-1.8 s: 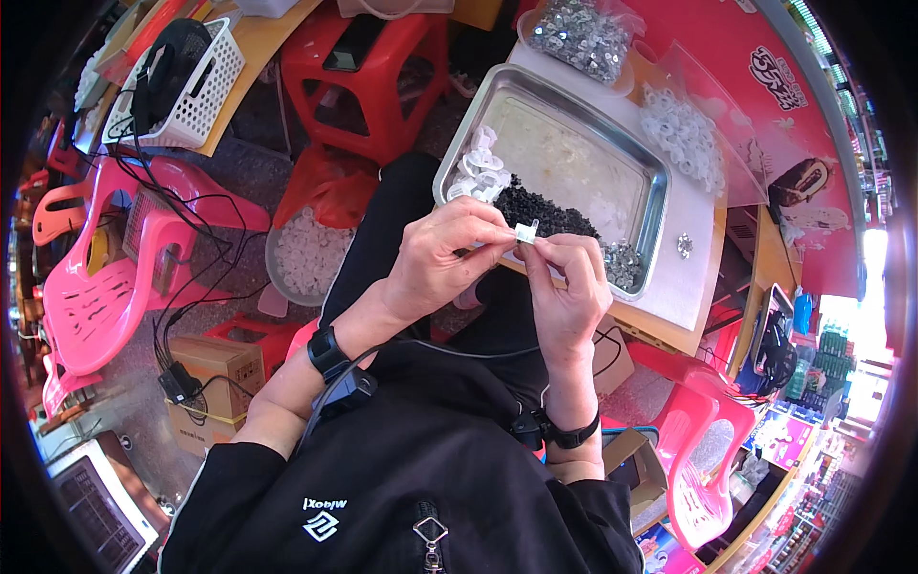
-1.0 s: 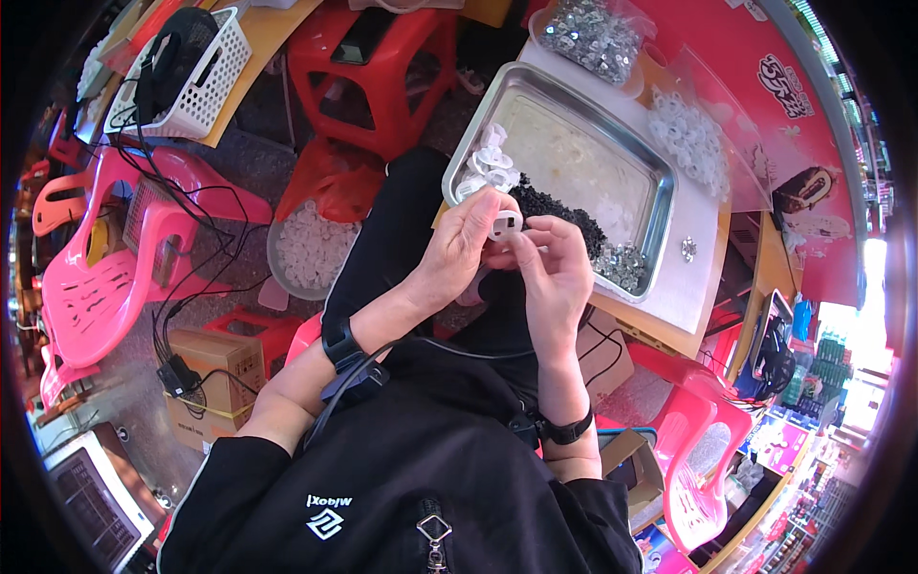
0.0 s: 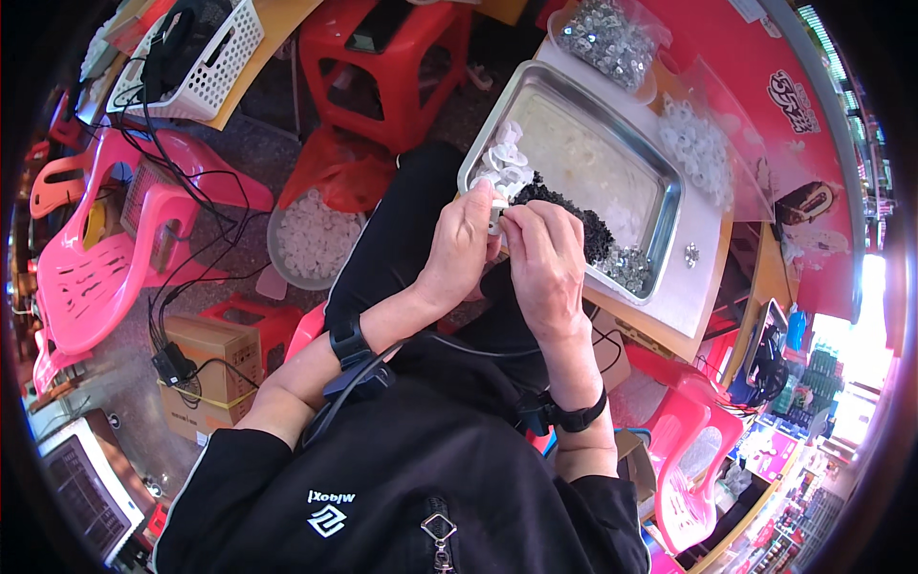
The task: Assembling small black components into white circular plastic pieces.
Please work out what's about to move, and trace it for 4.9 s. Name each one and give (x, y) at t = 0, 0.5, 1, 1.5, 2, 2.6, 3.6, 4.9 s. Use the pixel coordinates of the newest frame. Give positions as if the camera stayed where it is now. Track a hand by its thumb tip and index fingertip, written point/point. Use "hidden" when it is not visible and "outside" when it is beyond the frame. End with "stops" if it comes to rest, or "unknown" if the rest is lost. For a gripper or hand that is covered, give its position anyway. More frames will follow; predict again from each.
white circular plastic piece with black insert: (496, 215) (489, 223) (516, 213) (532, 222) (538, 223) hidden hidden hidden
white circular plastic piece: hidden hidden hidden hidden hidden hidden (527, 193) (514, 218)
left hand: (478, 181)/(506, 219) (471, 191)/(498, 230) (495, 192)/(518, 202) (515, 228)/(519, 216) (519, 230)/(522, 220) (456, 174)/(468, 172) (515, 199)/(523, 174) (500, 200)/(515, 195)
right hand: (510, 223)/(512, 213) (499, 236)/(499, 228) (521, 218)/(520, 211) (533, 233)/(547, 227) (542, 235)/(554, 231) (727, 124)/(735, 114) (545, 183)/(531, 184) (641, 234)/(642, 236)

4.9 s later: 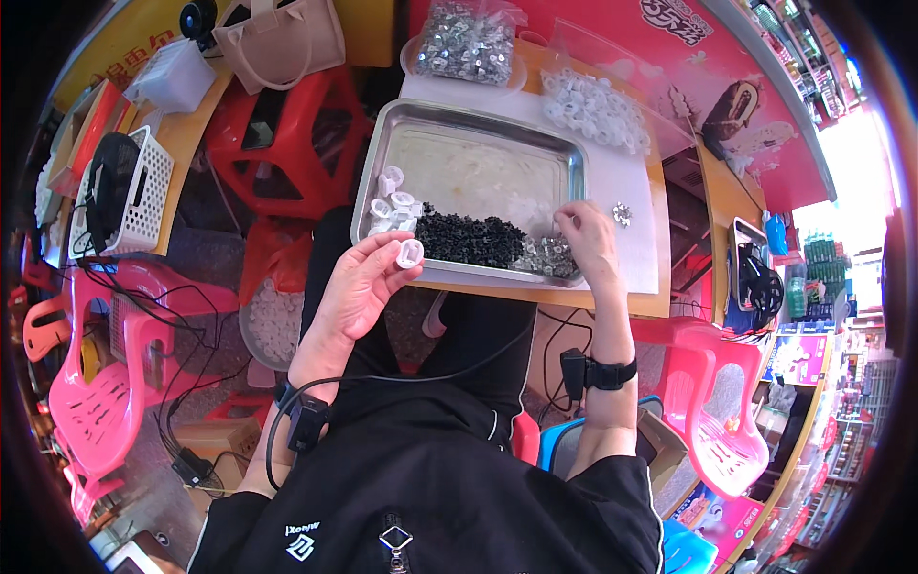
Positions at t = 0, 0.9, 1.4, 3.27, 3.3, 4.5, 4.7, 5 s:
white circular plastic piece: (410, 254) (436, 264) (431, 271) (429, 273) (429, 274) (396, 255) stops
small silver metal clip: hidden (445, 252) (436, 259) (432, 273) (432, 273) (396, 255) stops
left hand: (390, 243)/(405, 233) (429, 254)/(437, 244) (423, 252)/(430, 252) (419, 265)/(436, 250) (419, 265)/(436, 250) (376, 248)/(392, 234) stops
right hand: (558, 215)/(561, 217) (459, 251)/(451, 241) (445, 266)/(445, 252) (439, 283)/(439, 270) (439, 283)/(438, 270) (443, 202)/(437, 195) (437, 203)/(430, 197) (447, 205)/(446, 199)

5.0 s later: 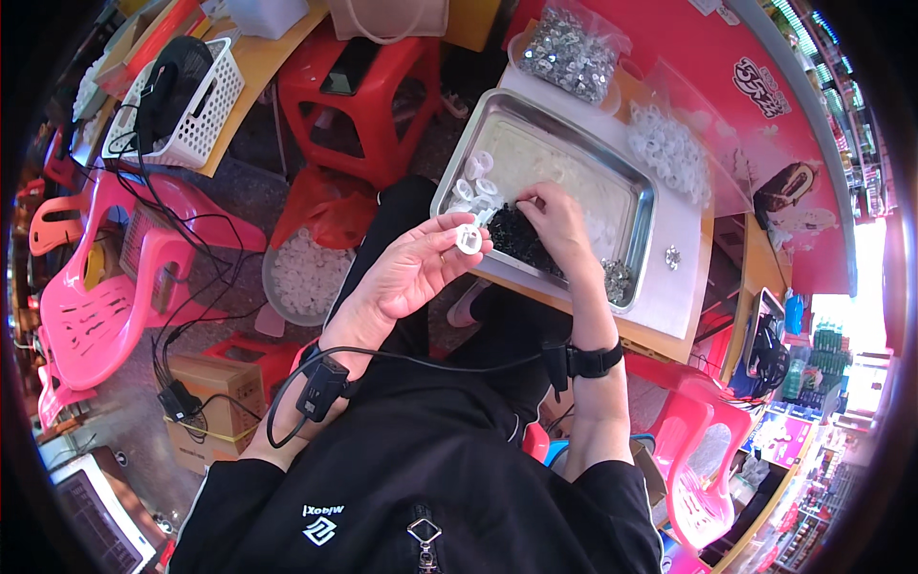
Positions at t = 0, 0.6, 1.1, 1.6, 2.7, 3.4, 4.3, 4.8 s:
white circular plastic piece: (468, 238) (490, 242) (497, 253) (495, 256) (496, 275) (490, 286) (496, 250) (500, 247)
small silver metal clip: (468, 238) (490, 242) (497, 253) (495, 255) hidden hidden hidden hidden
small black component: hidden (551, 226) (551, 238) (543, 247) (498, 270) hidden (503, 244) (508, 239)
left hand: (450, 229)/(467, 216) (473, 229)/(491, 220) (480, 237)/(499, 230) (479, 240)/(498, 235) (483, 248)/(497, 255) (485, 255)/(496, 265) (485, 255)/(487, 242) (480, 254)/(480, 246)
right hand: (523, 205)/(523, 199) (564, 231)/(553, 216) (565, 238)/(556, 225) (554, 249)/(546, 235) (503, 277)/(511, 265) (498, 279)/(505, 267) (501, 253)/(510, 251) (502, 261)/(515, 254)

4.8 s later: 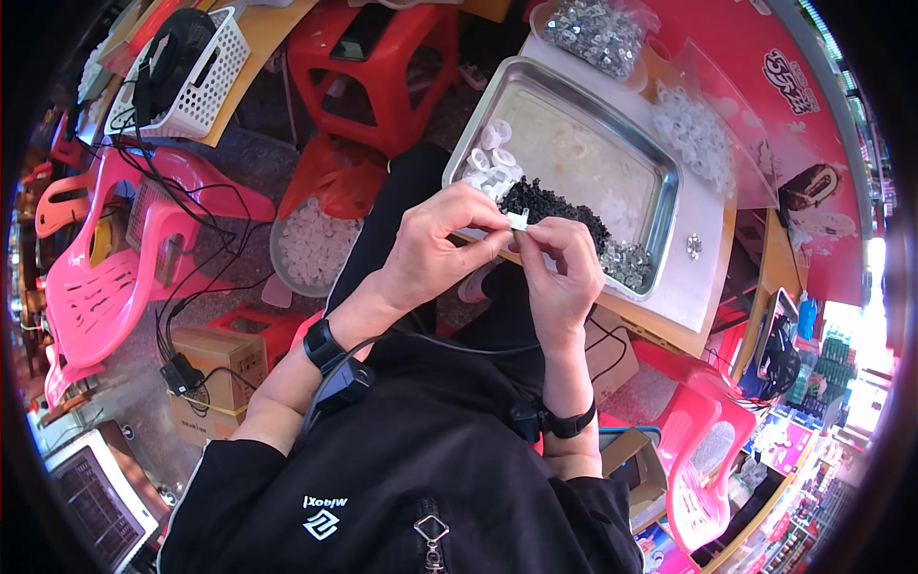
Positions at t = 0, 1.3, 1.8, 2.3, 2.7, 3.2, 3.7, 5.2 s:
white circular plastic piece: hidden hidden (534, 137) (498, 217) (495, 220) (492, 221) (499, 224) (525, 244)
small silver metal clip: hidden hidden hidden hidden hidden hidden (610, 231) (535, 233)
left hand: (495, 227)/(495, 219) (419, 166)/(433, 164) (448, 180)/(454, 169) (487, 213)/(499, 197) (483, 215)/(495, 202) (480, 213)/(492, 201) (489, 211)/(502, 202) (520, 226)/(527, 227)
right hand: (518, 236)/(532, 230) (580, 105)/(576, 98) (540, 140)/(540, 135) (531, 219)/(535, 204) (633, 240)/(636, 234) (632, 245)/(633, 241) (615, 231)/(616, 225) (540, 245)/(545, 233)

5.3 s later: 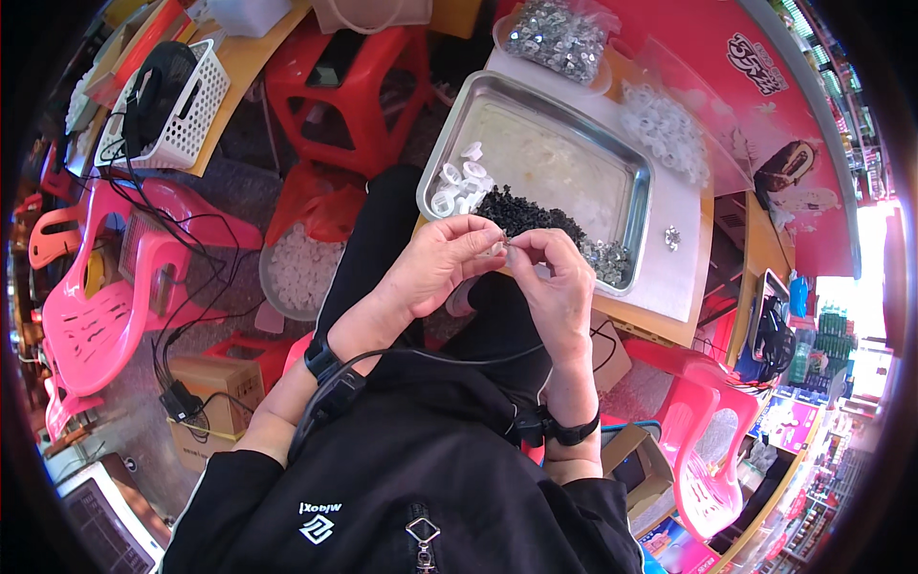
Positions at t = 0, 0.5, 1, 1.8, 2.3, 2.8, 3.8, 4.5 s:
white circular plastic piece: (495, 251) (499, 253) (483, 241) (481, 235) (482, 241) (480, 247) (461, 237) (452, 232)
small silver metal clip: (503, 244) (504, 250) (486, 242) (483, 235) (483, 240) (482, 247) (461, 237) (452, 232)
left hand: (487, 228)/(497, 229) (488, 235)/(499, 243) (467, 219)/(495, 215) (462, 224)/(490, 214) (463, 229)/(488, 223) (464, 233)/(488, 231) (443, 216)/(465, 220) (430, 211)/(458, 211)
right hand: (516, 250)/(519, 239) (513, 255)/(516, 247) (498, 251)/(503, 240) (503, 248)/(507, 241) (494, 254)/(499, 243) (495, 262)/(492, 249) (547, 194)/(548, 188) (518, 189)/(518, 184)

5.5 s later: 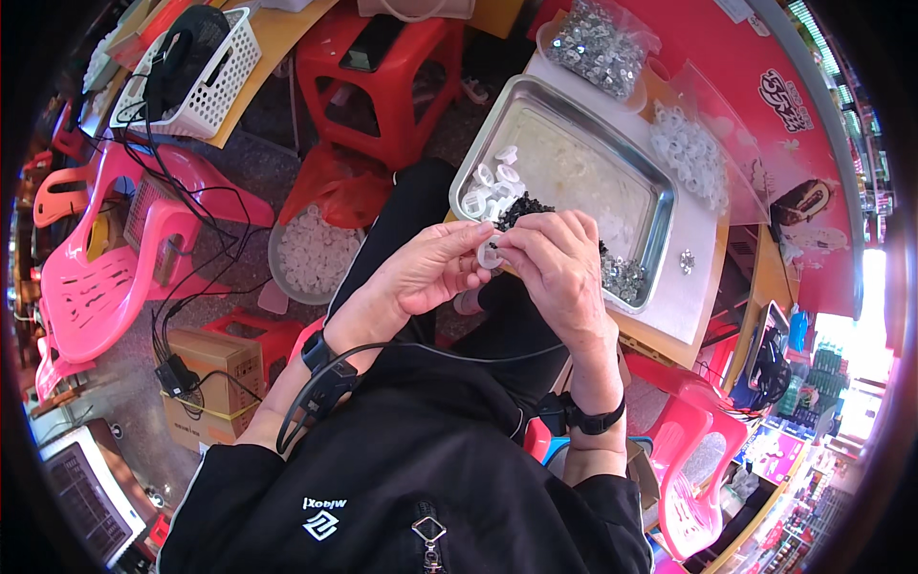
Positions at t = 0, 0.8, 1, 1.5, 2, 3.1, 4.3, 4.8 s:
white circular plastic piece: (491, 253) (497, 250) (501, 244) (506, 234) (512, 233) (511, 238) (490, 272) hidden
small black component: (493, 245) (498, 240) (503, 237) (513, 226) (521, 225) (518, 231) hidden hidden
left hand: (481, 221)/(495, 233) (487, 220)/(498, 230) (491, 226)/(502, 226) (491, 238)/(496, 229) (492, 244)/(499, 234) (497, 220)/(517, 220) (485, 234)/(491, 262) (492, 246)/(493, 275)
right hand: (508, 251)/(508, 238) (512, 236)/(512, 227) (512, 238)/(514, 234) (513, 240)/(520, 233) (515, 245)/(529, 239) (528, 238)/(535, 235) (498, 269)/(492, 255) (501, 271)/(499, 265)

